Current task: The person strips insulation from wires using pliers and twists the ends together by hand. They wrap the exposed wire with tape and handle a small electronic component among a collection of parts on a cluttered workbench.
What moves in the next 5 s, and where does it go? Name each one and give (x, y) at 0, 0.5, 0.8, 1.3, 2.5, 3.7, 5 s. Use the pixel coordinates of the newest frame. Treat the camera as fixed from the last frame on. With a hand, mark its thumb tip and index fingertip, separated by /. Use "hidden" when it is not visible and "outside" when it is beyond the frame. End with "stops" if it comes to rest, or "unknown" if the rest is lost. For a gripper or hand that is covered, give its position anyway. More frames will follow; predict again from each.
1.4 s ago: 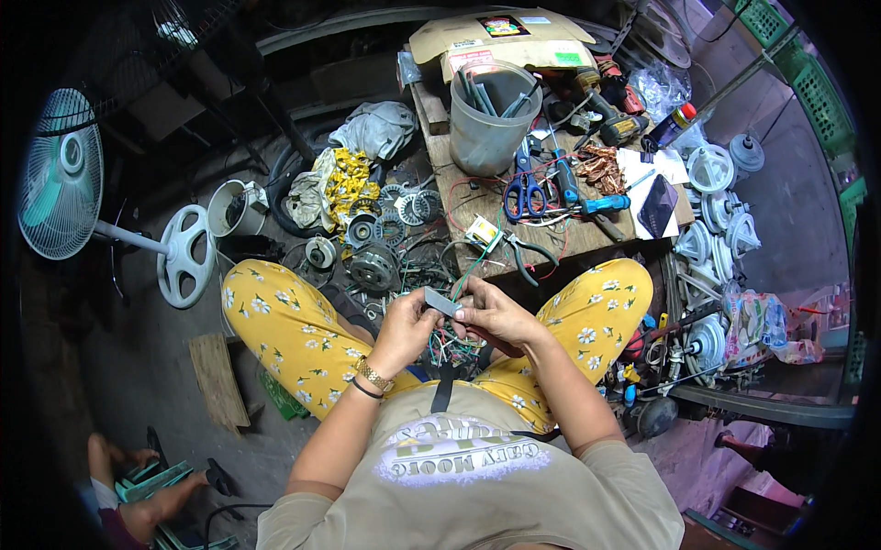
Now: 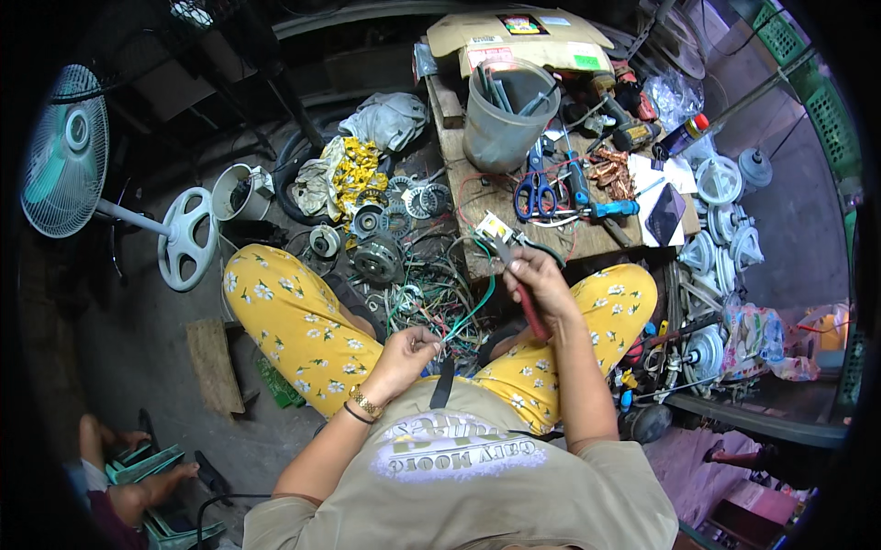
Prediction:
red-handled utility knife: (520, 286) (475, 344) (469, 338) (463, 327) (503, 292) (559, 237) (559, 237)
green insulated wire: (479, 302) (478, 283) (476, 286) (481, 288) (472, 313) (426, 235) hidden
left hand: (438, 343)/(441, 343) (439, 330)/(436, 329) (434, 337)/(430, 333) (438, 344)/(432, 342) (437, 354)/(431, 354) (419, 241)/(416, 230) (378, 309)/(386, 316)
right hand: (505, 267)/(499, 261) (461, 326)/(454, 320) (456, 326)/(450, 319) (460, 324)/(457, 318) (499, 288)/(495, 283) (436, 243)/(436, 237) (578, 149)/(564, 153)

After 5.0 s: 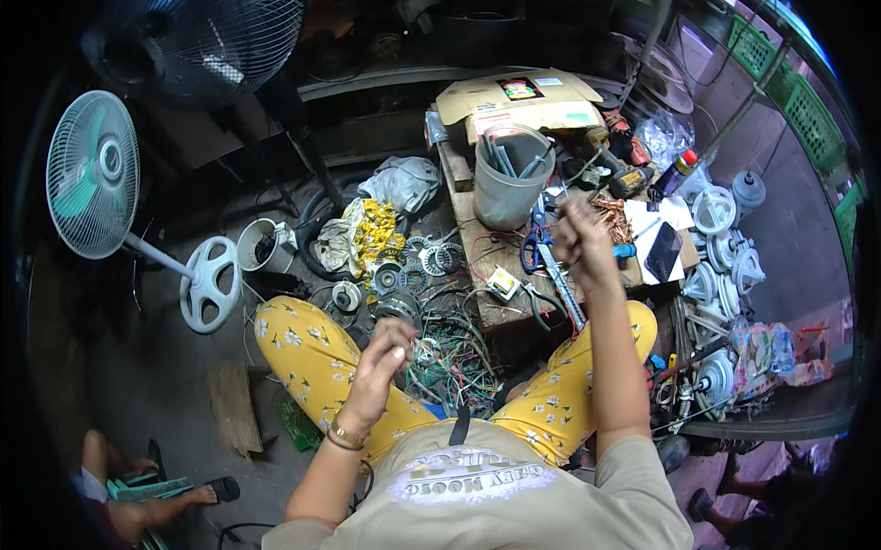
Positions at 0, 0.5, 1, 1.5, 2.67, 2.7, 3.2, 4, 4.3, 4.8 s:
green insulated wire: hidden (441, 303) (433, 294) (454, 285) (457, 283) (457, 284) (484, 282) (478, 277) (444, 282) (454, 282)
left hand: (403, 350)/(410, 357) (424, 314)/(426, 326) (418, 295)/(451, 298) (457, 299)/(465, 304) (446, 313)/(463, 298) (444, 309)/(464, 296) (463, 326)/(469, 332) (456, 313)/(470, 322) (438, 314)/(454, 322) (442, 320)/(457, 330)
right hand: (573, 204)/(561, 208) (487, 268)/(460, 256) (456, 299)/(464, 260) (471, 295)/(469, 274) (462, 279)/(471, 284) (460, 283)/(468, 287) (471, 292)/(473, 291) (504, 240)/(489, 253) (557, 276)/(572, 260) (552, 274)/(553, 259)

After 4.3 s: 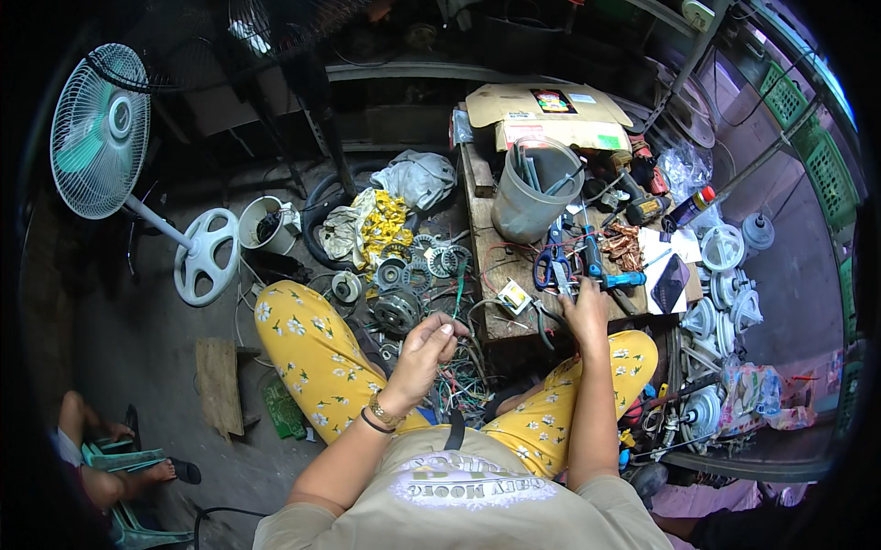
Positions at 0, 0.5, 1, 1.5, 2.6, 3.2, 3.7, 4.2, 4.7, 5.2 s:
red-handled utility knife: (566, 289) (573, 290) (470, 337) (466, 343) (470, 346) (475, 344) (522, 304) (476, 322) (471, 347) (470, 345)
green insulated wire: (458, 291) (470, 293) (486, 289) (482, 298) (488, 304) (487, 311) (461, 323) (462, 338) (477, 320) (475, 323)
left hand: (450, 324)/(464, 334) (454, 331)/(466, 342) (456, 339)/(461, 334) (453, 349)/(458, 345) (455, 351)/(458, 349) (457, 360)/(464, 359) (442, 371)/(450, 372) (449, 365)/(460, 368) (444, 368)/(447, 367) (443, 377)/(448, 372)
right hand: (565, 295)/(582, 281) (564, 294)/(567, 280) (476, 340)/(469, 325) (473, 347)/(474, 337) (474, 349)/(471, 331) (481, 350)/(475, 337) (523, 303)/(518, 293) (472, 324)/(470, 315) (469, 347)/(462, 335) (471, 346)/(464, 338)

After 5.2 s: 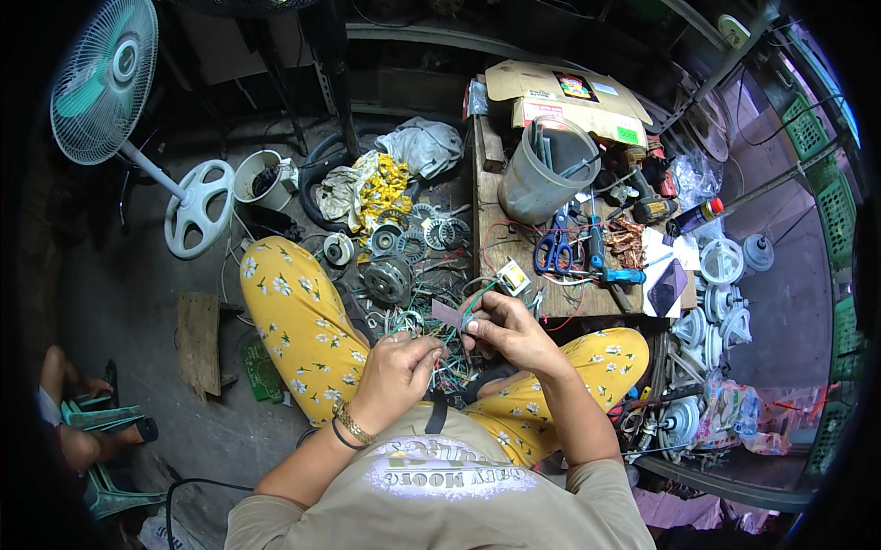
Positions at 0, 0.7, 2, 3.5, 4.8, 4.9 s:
red-handled utility knife: (467, 323) (467, 332) (544, 269) hidden (573, 266) (573, 266)
green insulated wire: (474, 300) (469, 297) (463, 338) (488, 297) hidden hidden
left hand: (434, 353)/(440, 348) (431, 355)/(436, 354) (420, 367)/(424, 363) (436, 334)/(437, 329) (374, 251)/(375, 257) (381, 252)/(378, 256)
right hand: (467, 324)/(461, 315) (468, 331)/(459, 314) (533, 275)/(531, 265) (563, 212)/(558, 214) (401, 273)/(396, 241) (418, 270)/(408, 243)

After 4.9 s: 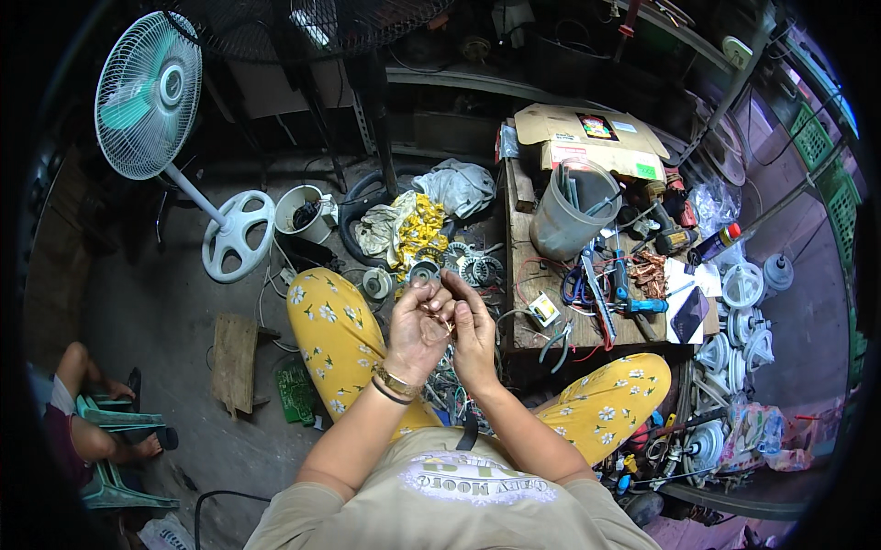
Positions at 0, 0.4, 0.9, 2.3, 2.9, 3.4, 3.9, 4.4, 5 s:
left hand: (425, 284)/(423, 287) (435, 275)/(451, 273) (440, 288)/(460, 273) (430, 258)/(467, 241) (424, 253)/(451, 223) (498, 233)/(532, 231) (581, 171)/(583, 174) (551, 222)/(558, 223) (543, 231)/(545, 230)
right hand: (460, 300)/(450, 276) (449, 324)/(455, 265) (468, 243)/(485, 214) (455, 237)/(473, 202) (412, 274)/(419, 224) (526, 210)/(548, 167) (780, 241)/(790, 231) (842, 283)/(852, 273) (846, 294)/(852, 282)

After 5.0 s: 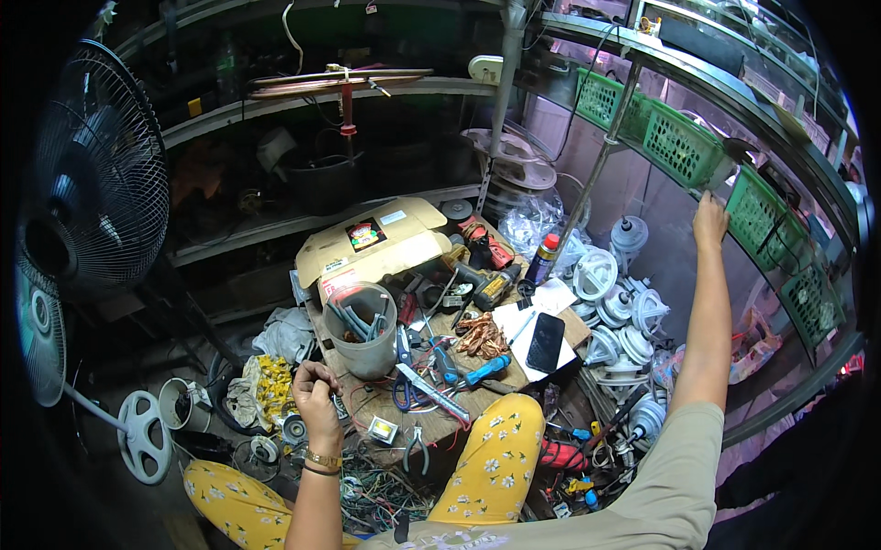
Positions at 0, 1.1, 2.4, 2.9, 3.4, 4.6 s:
blade case with yellow label: hidden (424, 375) hidden hidden hidden (373, 467)
left hand: (327, 377)/(325, 378) (415, 405)/(407, 376) (368, 418)/(357, 386) (359, 413)/(356, 392) (347, 410)/(342, 394) (380, 488)/(379, 459)
right hand: (709, 207)/(710, 191) (446, 358)/(441, 292) (694, 178)/(693, 166) (703, 196)/(705, 178) (701, 181)/(704, 180) (392, 428)/(389, 415)

